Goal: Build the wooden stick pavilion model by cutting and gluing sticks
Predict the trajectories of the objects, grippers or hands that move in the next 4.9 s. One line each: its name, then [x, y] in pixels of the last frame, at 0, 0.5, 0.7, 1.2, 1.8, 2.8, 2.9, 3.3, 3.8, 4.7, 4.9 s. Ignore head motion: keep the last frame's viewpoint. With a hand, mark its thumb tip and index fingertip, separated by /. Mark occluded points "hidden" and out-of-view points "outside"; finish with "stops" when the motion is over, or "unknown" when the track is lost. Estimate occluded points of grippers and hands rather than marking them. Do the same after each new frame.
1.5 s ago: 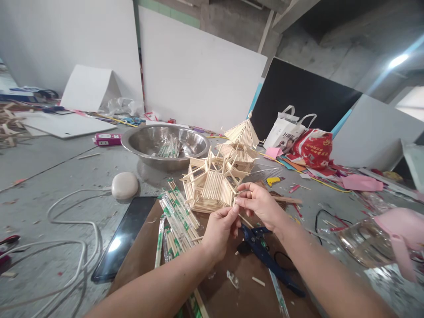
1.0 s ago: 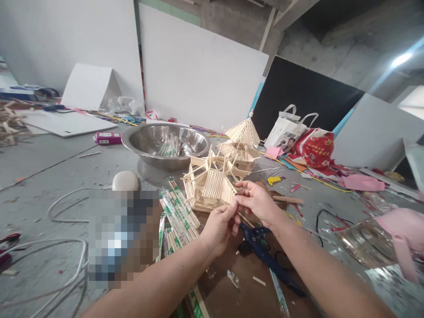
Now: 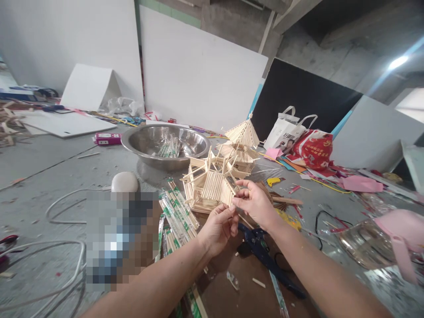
yellow hot glue gun: [290, 221] [290, 221] [290, 221] [290, 221] [290, 221] [291, 226] [291, 225] [301, 214] [313, 217] [269, 215] [269, 215]
short wooden stick: [234, 200] [234, 200] [234, 200] [234, 201] [234, 201] [244, 211] [245, 211] [245, 214] [248, 215] [250, 219] [250, 219]
left hand: [235, 207]/[232, 213] [235, 207]/[232, 213] [235, 208]/[232, 214] [235, 208]/[230, 214] [234, 208]/[231, 214] [245, 219]/[242, 226] [246, 219]/[244, 227] [247, 221]/[242, 227] [252, 223]/[248, 228] [254, 226]/[249, 233] [254, 226]/[248, 232]
right hand: [233, 200]/[236, 184] [233, 200]/[235, 185] [232, 202]/[235, 186] [232, 199]/[236, 185] [232, 198]/[235, 185] [292, 229]/[299, 238] [288, 231]/[295, 237] [301, 228]/[301, 226] [306, 232]/[292, 224] [265, 226]/[264, 225] [264, 225]/[266, 233]

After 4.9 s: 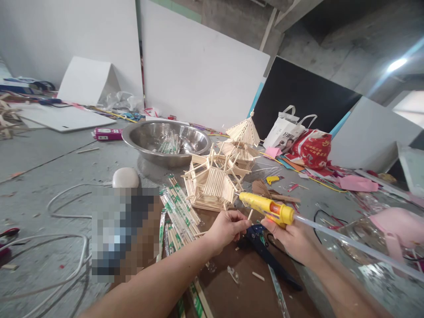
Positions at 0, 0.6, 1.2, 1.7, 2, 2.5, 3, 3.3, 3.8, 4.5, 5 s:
yellow hot glue gun: [270, 210] [271, 213] [263, 219] [261, 221] [262, 221] [265, 220] [266, 219] [267, 220] [270, 219] [280, 199] [274, 201]
short wooden stick: [250, 215] [250, 215] [249, 218] [248, 220] [248, 219] [248, 218] [236, 206] [235, 205] [235, 206] [239, 201] [235, 198]
left hand: [254, 221]/[249, 228] [254, 221]/[248, 228] [253, 222]/[249, 228] [253, 221]/[249, 228] [253, 221]/[250, 228] [253, 220]/[248, 228] [252, 218]/[246, 224] [250, 216]/[244, 222] [250, 216]/[245, 222] [244, 209]/[241, 214] [238, 205]/[235, 211]
right hand: [264, 220]/[266, 228] [263, 223]/[263, 217] [259, 225]/[262, 216] [258, 228]/[261, 220] [259, 228]/[263, 219] [263, 228]/[263, 222] [263, 229]/[264, 220] [263, 230]/[263, 222] [266, 232]/[265, 228] [279, 195]/[277, 207] [274, 196]/[278, 204]

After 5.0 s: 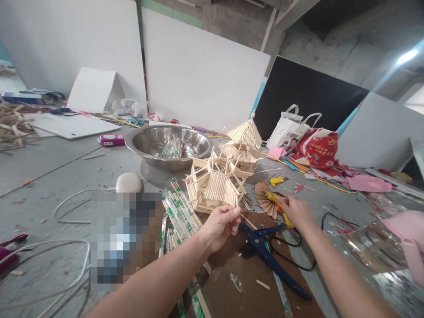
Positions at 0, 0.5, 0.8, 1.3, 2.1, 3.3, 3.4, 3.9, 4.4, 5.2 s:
unfinished wooden stick pavilion: [215, 184] [215, 184] [215, 184] [215, 184] [215, 184] [214, 189] [215, 189] [217, 191] [221, 192] [227, 183]
left hand: [240, 209]/[237, 215] [239, 207]/[235, 214] [238, 207]/[234, 214] [238, 206]/[234, 214] [239, 209]/[235, 214] [202, 181]/[201, 178] [203, 184]/[202, 182] [207, 191]/[207, 187] [223, 204]/[222, 197] [238, 206]/[241, 199]
right hand: [278, 198]/[283, 206] [239, 203]/[239, 204] [236, 200]/[236, 203] [237, 200]/[236, 203] [238, 199]/[238, 202] [232, 213]/[232, 195] [230, 212]/[230, 195] [232, 210]/[228, 197] [241, 201]/[236, 191] [254, 192]/[251, 190]

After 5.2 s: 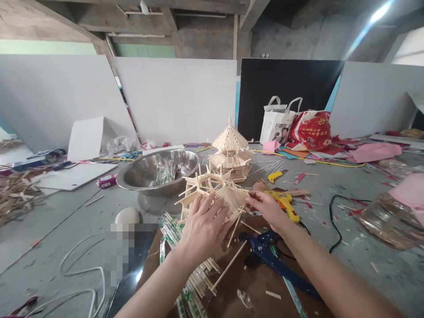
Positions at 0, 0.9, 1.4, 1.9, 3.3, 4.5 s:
left hand: [228, 220]/[231, 212] [224, 224]/[231, 210] [224, 224]/[231, 210] [225, 225]/[231, 211] [211, 224]/[217, 219] [248, 276]/[251, 250]
right hand: [246, 199]/[244, 197] [246, 199]/[244, 198] [244, 200]/[243, 201] [243, 203]/[241, 205] [239, 227]/[233, 203] [253, 254]/[246, 246]

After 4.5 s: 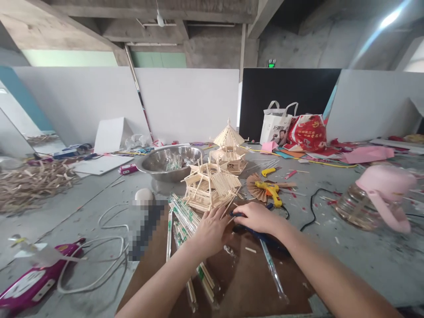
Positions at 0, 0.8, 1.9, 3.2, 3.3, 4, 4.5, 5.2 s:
thin wooden stick: hidden hidden hidden [234, 221] [236, 217] [221, 209] [221, 204] [221, 205]
left hand: [230, 234]/[235, 218] [230, 234]/[233, 226] [218, 227]/[230, 224] [227, 228]/[233, 226] [227, 226]/[230, 230] [224, 205]/[221, 209] [224, 200]/[222, 202] [224, 201]/[222, 197]
right hand: [236, 220]/[233, 217] [243, 220]/[240, 216] [246, 222]/[234, 219] [243, 216]/[241, 218] [248, 209]/[246, 208] [243, 220]/[237, 220] stops

